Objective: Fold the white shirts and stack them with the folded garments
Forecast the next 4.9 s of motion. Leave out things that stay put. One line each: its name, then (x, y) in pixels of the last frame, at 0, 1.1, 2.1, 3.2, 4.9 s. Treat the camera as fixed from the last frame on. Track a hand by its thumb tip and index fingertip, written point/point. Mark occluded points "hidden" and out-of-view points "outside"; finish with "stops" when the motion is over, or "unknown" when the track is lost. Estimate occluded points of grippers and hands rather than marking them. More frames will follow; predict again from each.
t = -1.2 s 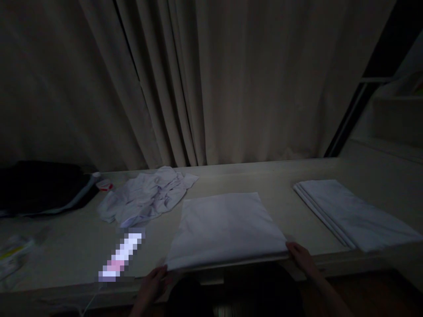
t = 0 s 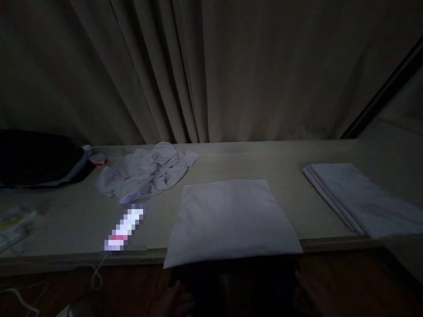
partly folded white shirt: (231, 220) (231, 220) (233, 224) hidden (221, 217)
left hand: (180, 276)/(186, 281) (209, 244)/(209, 246) (171, 258)/(175, 260) unknown
right hand: (292, 270)/(290, 280) (256, 240)/(253, 242) (301, 240)/(304, 241) (178, 216)/(177, 206) (175, 204)/(181, 191)

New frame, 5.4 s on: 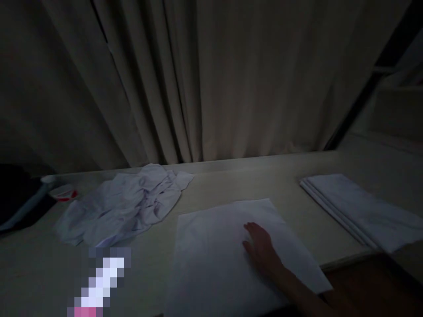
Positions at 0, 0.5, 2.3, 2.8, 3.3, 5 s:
partly folded white shirt: (235, 257) (245, 247) hidden (239, 249) stops
right hand: (245, 244)/(245, 228) (329, 281)/(318, 280) unknown

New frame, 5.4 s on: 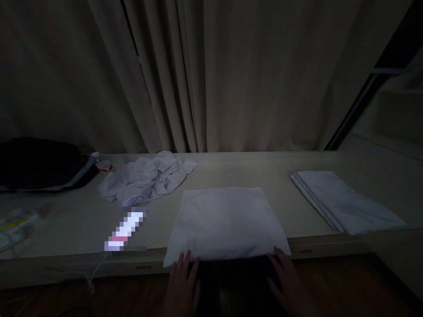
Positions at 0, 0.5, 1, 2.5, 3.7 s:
left hand: (193, 281)/(200, 261) (221, 252)/(223, 239) (206, 244)/(220, 234) (199, 239)/(194, 226) (176, 236)/(175, 238)
right hand: (272, 279)/(267, 257) (238, 250)/(228, 234) (241, 241)/(231, 224) (247, 232)/(250, 218) (278, 226)/(278, 230)

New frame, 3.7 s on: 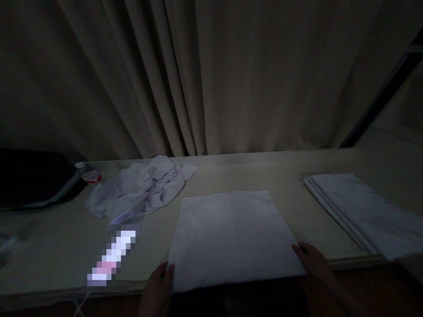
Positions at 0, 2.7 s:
left hand: (172, 265)/(172, 263) (183, 244)/(188, 231)
right hand: (294, 245)/(294, 248) (235, 213)/(228, 205)

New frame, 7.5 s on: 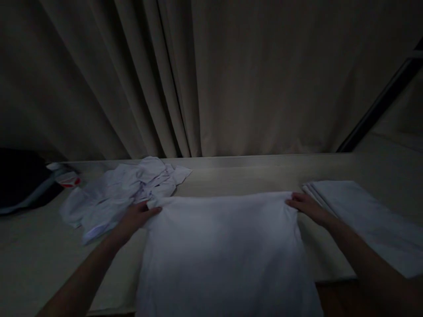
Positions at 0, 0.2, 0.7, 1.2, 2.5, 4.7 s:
partly folded white shirt: (226, 260) (223, 255) (225, 244) (226, 245) (220, 234) (222, 245)
left hand: (164, 207)/(158, 210) (179, 210)/(172, 216) (175, 215)/(168, 211) (133, 297)/(137, 294) (174, 210)/(172, 215) (178, 208)/(176, 214)
right hand: (285, 200)/(289, 203) (269, 205)/(272, 210) (271, 208)/(273, 207) (298, 264)/(300, 265) (270, 206)/(269, 207) (267, 205)/(266, 207)

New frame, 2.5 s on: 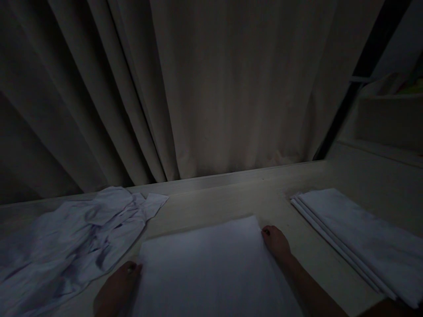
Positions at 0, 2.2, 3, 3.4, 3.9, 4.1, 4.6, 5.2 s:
partly folded white shirt: (208, 282) (211, 299) (217, 292) stops
left hand: (140, 264)/(139, 270) (145, 260)/(143, 269) (167, 258)/(158, 244) outside outside outside outside outside
right hand: (264, 232)/(262, 233) (261, 232)/(260, 234) (242, 235)/(245, 221) (270, 282)/(267, 257) outside outside outside outside

